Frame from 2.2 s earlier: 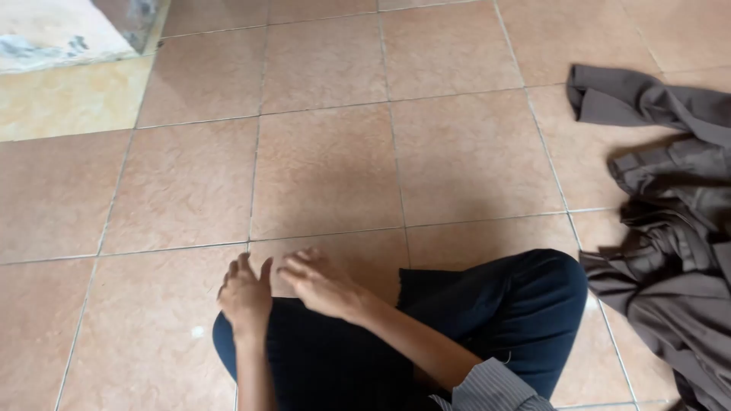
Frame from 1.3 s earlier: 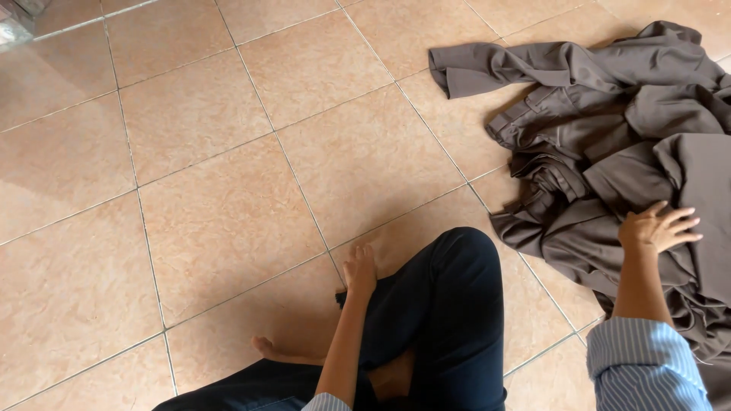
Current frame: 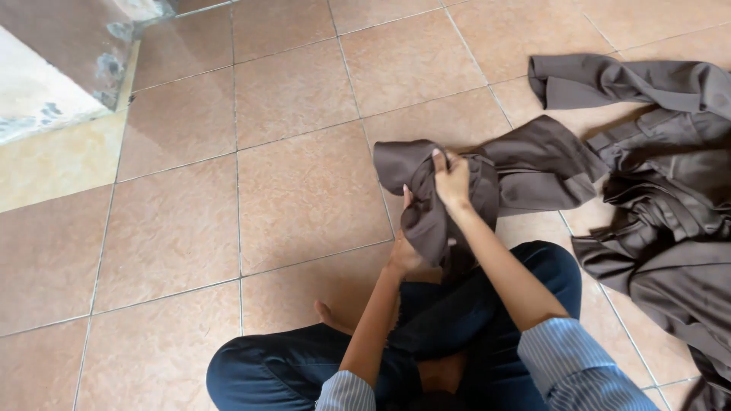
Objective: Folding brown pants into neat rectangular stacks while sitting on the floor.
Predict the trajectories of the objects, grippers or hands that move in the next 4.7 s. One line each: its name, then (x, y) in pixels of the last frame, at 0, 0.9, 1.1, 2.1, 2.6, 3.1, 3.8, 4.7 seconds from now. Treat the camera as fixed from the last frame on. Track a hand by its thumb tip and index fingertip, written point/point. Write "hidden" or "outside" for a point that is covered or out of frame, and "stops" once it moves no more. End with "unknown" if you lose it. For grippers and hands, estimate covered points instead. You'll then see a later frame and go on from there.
brown pants: (485, 188) (429, 217) (422, 223) (415, 229) (421, 224) (417, 219) (409, 213) (381, 214)
left hand: (458, 243)/(419, 185) (352, 240)/(298, 224) (387, 281)/(374, 216) (380, 266)/(326, 214) (341, 237)/(322, 231) (328, 229)/(317, 229) (317, 224)/(305, 226) (236, 271)/(220, 264)
right hand: (436, 152)/(431, 160) (394, 221)/(406, 218) (385, 210)/(398, 211) (444, 240)/(434, 205) (449, 206)/(449, 199) (402, 224)/(411, 225) (357, 237)/(361, 230) (437, 241)/(431, 228)

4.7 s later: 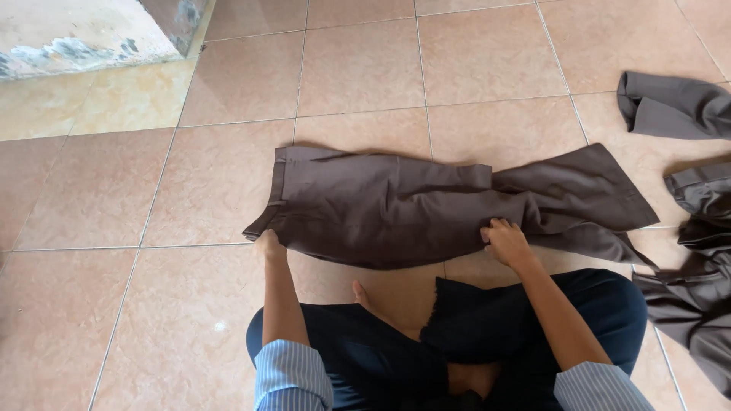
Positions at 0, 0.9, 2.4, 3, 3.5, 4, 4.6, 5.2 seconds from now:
brown pants: (440, 209) (435, 221) (432, 134) (422, 188) (412, 185) (401, 192) (387, 192) (387, 182)
left hand: (284, 238)/(269, 229) (251, 213)/(253, 221) (228, 191)/(226, 194) (267, 221)/(246, 240) (442, 233)/(426, 213) (443, 215)/(422, 201) (426, 199)/(411, 199) (493, 203)/(483, 179)
right hand: (492, 246)/(487, 232) (483, 244)/(488, 226) (624, 141)/(627, 125) (576, 214)/(603, 212) (587, 184)/(594, 185) (572, 195)/(584, 201) (473, 187)/(475, 186) (467, 174)/(473, 160)

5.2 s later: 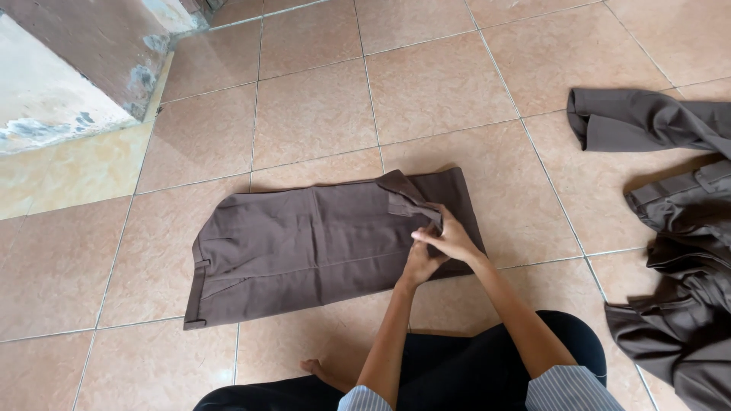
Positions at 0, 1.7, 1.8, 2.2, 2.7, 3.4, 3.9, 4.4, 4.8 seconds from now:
brown pants: (337, 243) (397, 200) (387, 167) (398, 225) (422, 248) (426, 236) (421, 234) (413, 237) (415, 234)
left hand: (450, 254)/(439, 227) (152, 218)/(167, 218) (133, 196)/(144, 198) (192, 293)/(203, 284) (215, 314)/(220, 328) (253, 270)/(243, 285) (308, 262)/(284, 248) (203, 268)/(234, 261) (254, 272)/(230, 292)
right hand: (417, 228)/(426, 209) (639, 126)/(631, 125) (641, 125)/(635, 122) (620, 220)/(622, 215) (614, 272)/(629, 256) (367, 275)/(365, 256) (293, 252)/(291, 240) (236, 289)/(233, 286) (376, 267)/(375, 246)

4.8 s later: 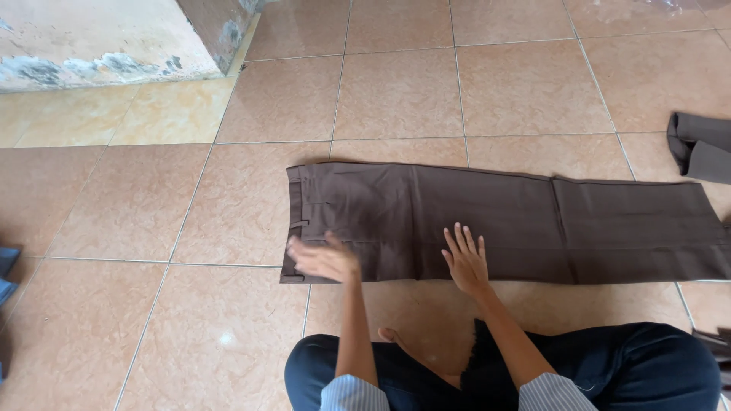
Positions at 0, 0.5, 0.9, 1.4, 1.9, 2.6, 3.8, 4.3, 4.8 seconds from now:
left hand: (328, 233)/(302, 247) (449, 268)/(431, 248) (457, 271)/(433, 248) (462, 271)/(428, 250) (459, 271)/(429, 249) (459, 267)/(428, 247) (450, 270)/(416, 247) stops
right hand: (443, 250)/(444, 230) (483, 234)/(483, 216) (455, 177)/(453, 170) (459, 171)/(460, 164) (458, 188)/(460, 172) (453, 183)/(451, 169) (545, 216)/(548, 192) (560, 244)/(561, 218) (642, 247)/(663, 229)

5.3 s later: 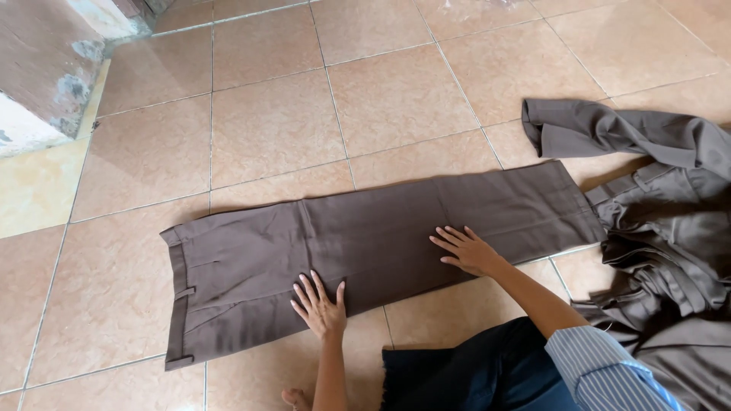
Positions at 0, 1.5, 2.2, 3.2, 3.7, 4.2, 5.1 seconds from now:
left hand: (343, 284)/(310, 272) (341, 283)/(310, 269) (343, 284)/(312, 270) (388, 300)/(382, 280) (455, 265)/(459, 266) (450, 276)/(453, 270) (458, 256)/(460, 257)
right hand: (444, 260)/(436, 235) (508, 210)/(512, 190) (556, 199)/(568, 184) (561, 235)/(598, 231) (560, 240)/(577, 246) (570, 227)/(577, 226) (519, 261)/(521, 245)

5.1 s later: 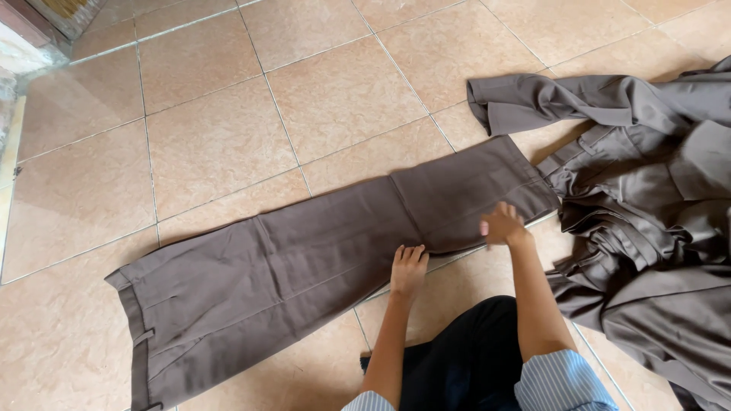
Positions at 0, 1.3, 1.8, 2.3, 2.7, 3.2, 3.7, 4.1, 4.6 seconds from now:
left hand: (423, 255)/(425, 256) (379, 287)/(382, 284) (316, 329)/(317, 301) (279, 306)/(248, 296) (280, 310)/(246, 299) (389, 290)/(366, 269) (388, 287)/(365, 267) (399, 287)/(382, 264) (416, 240)/(419, 233)
right hand: (484, 250)/(484, 233) (546, 203)/(541, 202) (542, 203)/(560, 204) (488, 198)/(501, 175) (497, 203)/(510, 188) (461, 203)/(464, 184) (546, 201)/(565, 203) (525, 189)/(537, 188) (460, 184)/(465, 168)

